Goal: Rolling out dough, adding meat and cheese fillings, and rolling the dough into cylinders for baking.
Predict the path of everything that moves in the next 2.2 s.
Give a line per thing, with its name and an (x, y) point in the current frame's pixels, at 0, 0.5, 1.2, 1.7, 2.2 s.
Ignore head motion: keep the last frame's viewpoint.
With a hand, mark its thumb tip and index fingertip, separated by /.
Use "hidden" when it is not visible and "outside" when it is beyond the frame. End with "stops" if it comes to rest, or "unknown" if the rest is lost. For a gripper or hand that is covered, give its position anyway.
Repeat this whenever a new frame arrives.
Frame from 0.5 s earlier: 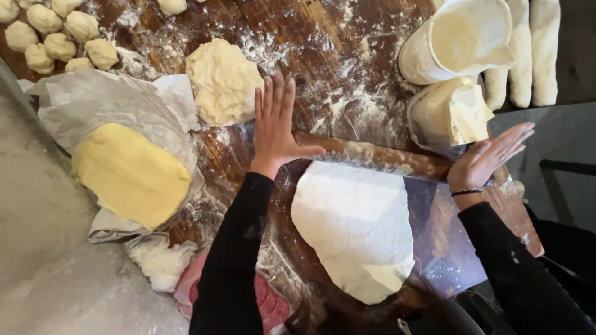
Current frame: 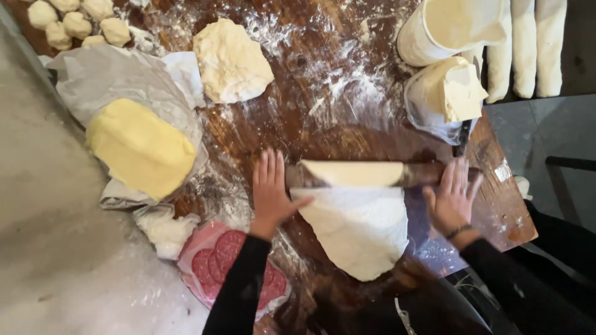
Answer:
wooden rolling pin: (365, 174) (371, 153) (367, 153) (350, 207) (394, 255)
left hand: (314, 199)/(277, 153) (306, 160)/(280, 121) (294, 162)/(257, 131) (298, 220)/(263, 188) (355, 299)/(312, 273)
right hand: (424, 188)/(453, 161) (422, 178)/(459, 144) (438, 179)/(448, 144) (382, 180)/(383, 149) (441, 239)/(441, 217)

